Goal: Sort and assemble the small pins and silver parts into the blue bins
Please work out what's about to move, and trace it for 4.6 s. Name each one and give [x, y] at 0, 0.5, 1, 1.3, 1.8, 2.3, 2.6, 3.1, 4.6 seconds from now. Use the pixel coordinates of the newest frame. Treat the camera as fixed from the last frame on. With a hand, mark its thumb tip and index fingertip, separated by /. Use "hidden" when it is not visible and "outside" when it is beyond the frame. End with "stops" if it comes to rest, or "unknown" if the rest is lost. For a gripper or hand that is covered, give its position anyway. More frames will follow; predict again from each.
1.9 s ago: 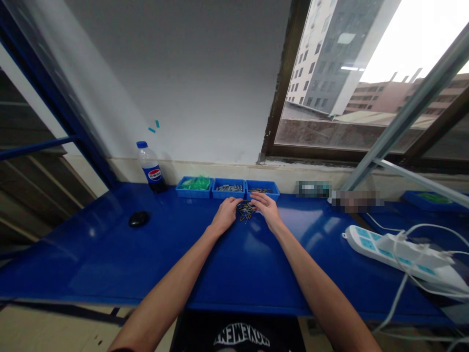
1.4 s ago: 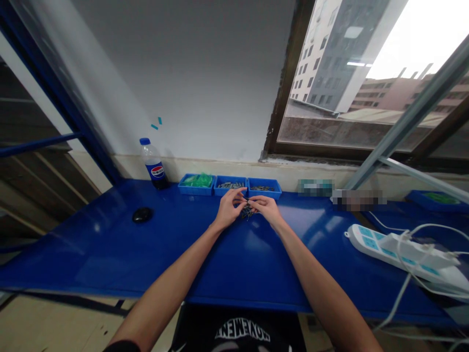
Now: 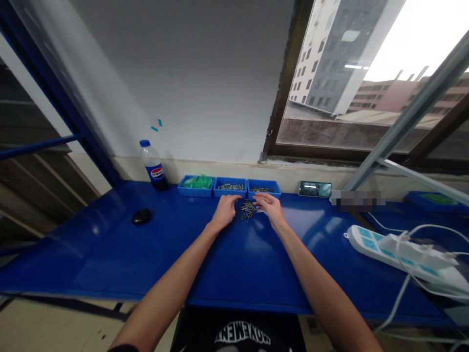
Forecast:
left hand: [234, 202]/[243, 198] [247, 204]/[244, 193] [241, 204]/[247, 199] [239, 210]/[245, 209] [237, 207]/[243, 204] [239, 210]/[243, 211] [237, 207]/[243, 204] [246, 206]/[248, 197] [248, 206]/[246, 198]
right hand: [256, 199]/[255, 195] [248, 205]/[248, 201] [257, 196]/[259, 192] [255, 199]/[257, 192] [256, 198]/[256, 194] [255, 202]/[254, 197] [255, 202]/[253, 197] [250, 204]/[249, 202] [250, 204]/[249, 203]

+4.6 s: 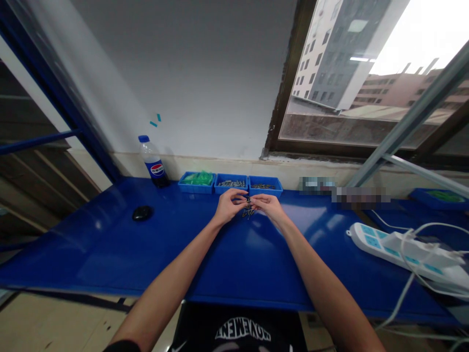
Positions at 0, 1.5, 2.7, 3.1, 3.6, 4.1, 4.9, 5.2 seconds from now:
left hand: [249, 203]/[248, 194] [236, 203]/[242, 201] [243, 209]/[247, 208] [243, 206]/[247, 204] [242, 202]/[246, 193] [247, 201]/[248, 194] [248, 204]/[249, 203] [256, 208]/[256, 200]
right hand: [251, 201]/[250, 200] [257, 194]/[257, 190] [258, 195]/[259, 189] [262, 193]/[261, 192] [276, 190]/[275, 188] [255, 197]/[255, 196] [268, 203]/[267, 201] [273, 202]/[272, 199]

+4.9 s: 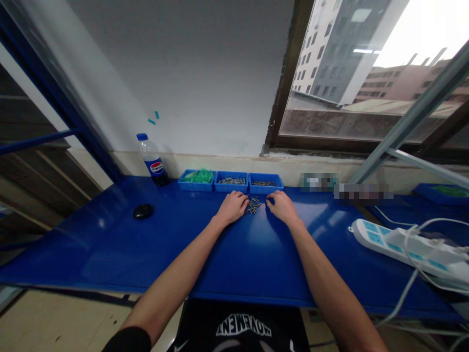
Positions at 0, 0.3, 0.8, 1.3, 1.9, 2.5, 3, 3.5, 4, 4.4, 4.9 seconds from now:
left hand: [249, 201]/[249, 200] [257, 205]/[256, 198] [253, 204]/[252, 203] [253, 204]/[254, 202] [255, 207]/[255, 204] [253, 206]/[255, 202] [255, 206]/[256, 202] [253, 207]/[253, 206] [260, 225]/[257, 216] [258, 218]/[254, 214] [257, 212]/[255, 211]
right hand: [269, 201]/[267, 199] [274, 200]/[272, 196] [275, 205]/[271, 203] [256, 196]/[260, 199] [259, 202]/[262, 198] [264, 204]/[263, 206] [259, 202]/[260, 201] [259, 209]/[262, 209] [265, 205]/[265, 205] [259, 200]/[261, 201] [263, 187]/[264, 179]

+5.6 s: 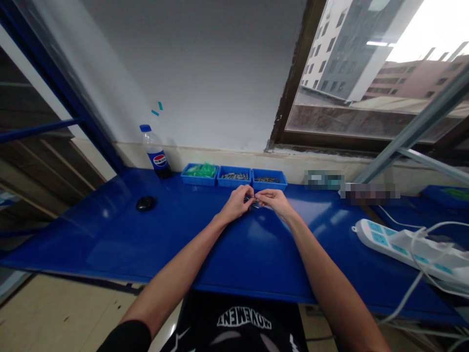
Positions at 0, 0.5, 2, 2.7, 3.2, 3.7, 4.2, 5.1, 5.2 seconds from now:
left hand: [255, 199]/[254, 197] [254, 206]/[255, 204] [251, 211]/[249, 208] [243, 204]/[249, 205] [254, 193]/[254, 191] [247, 209]/[246, 206] [239, 215]/[244, 211] [252, 193]/[248, 188] [253, 193]/[249, 188]
right hand: [256, 197]/[256, 197] [267, 186]/[268, 178] [263, 189]/[265, 178] [263, 188]/[263, 183] [258, 191]/[255, 190] [260, 191]/[261, 188] [264, 188]/[265, 180] [255, 198]/[256, 195] [255, 199]/[256, 196]

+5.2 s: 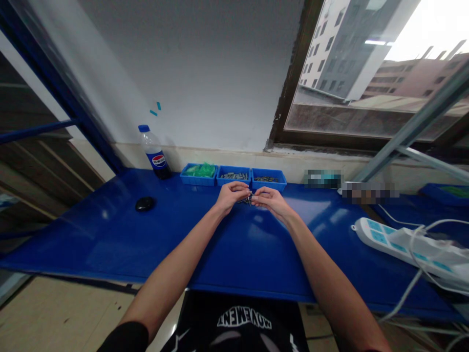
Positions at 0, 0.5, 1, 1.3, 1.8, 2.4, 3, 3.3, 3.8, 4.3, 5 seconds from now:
left hand: [252, 193]/[248, 188] [244, 205]/[247, 202] [242, 202]/[245, 200] [239, 201]/[244, 200] [247, 194]/[252, 188] [250, 197]/[253, 191] [248, 206]/[249, 208] [249, 206]/[253, 207] [249, 204]/[253, 205] [237, 200]/[242, 200] [250, 196]/[253, 186]
right hand: [254, 199]/[255, 195] [262, 189]/[265, 176] [262, 188]/[263, 180] [262, 188]/[262, 181] [261, 188]/[261, 183] [256, 193]/[255, 194] [264, 185]/[264, 179] [264, 185]/[263, 180] [263, 185]/[263, 181] [263, 186]/[263, 182] [256, 195]/[256, 193]

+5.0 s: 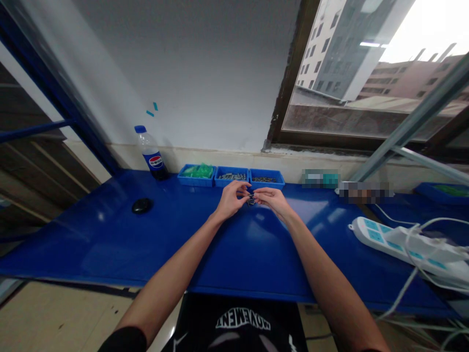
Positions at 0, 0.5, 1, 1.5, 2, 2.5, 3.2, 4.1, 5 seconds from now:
left hand: [248, 197]/[251, 186] [244, 203]/[247, 201] [240, 198]/[246, 194] [250, 200]/[253, 191] [248, 205]/[251, 203] [252, 197]/[250, 195] [246, 199]/[247, 194] [243, 195]/[246, 190] [246, 198]/[249, 190]
right hand: [254, 195]/[254, 193] [264, 187]/[266, 177] [261, 188]/[260, 182] [252, 199]/[251, 197] [261, 188]/[262, 179] [257, 190]/[257, 187] [261, 189]/[261, 179] [259, 190]/[258, 188] [256, 191]/[254, 194]

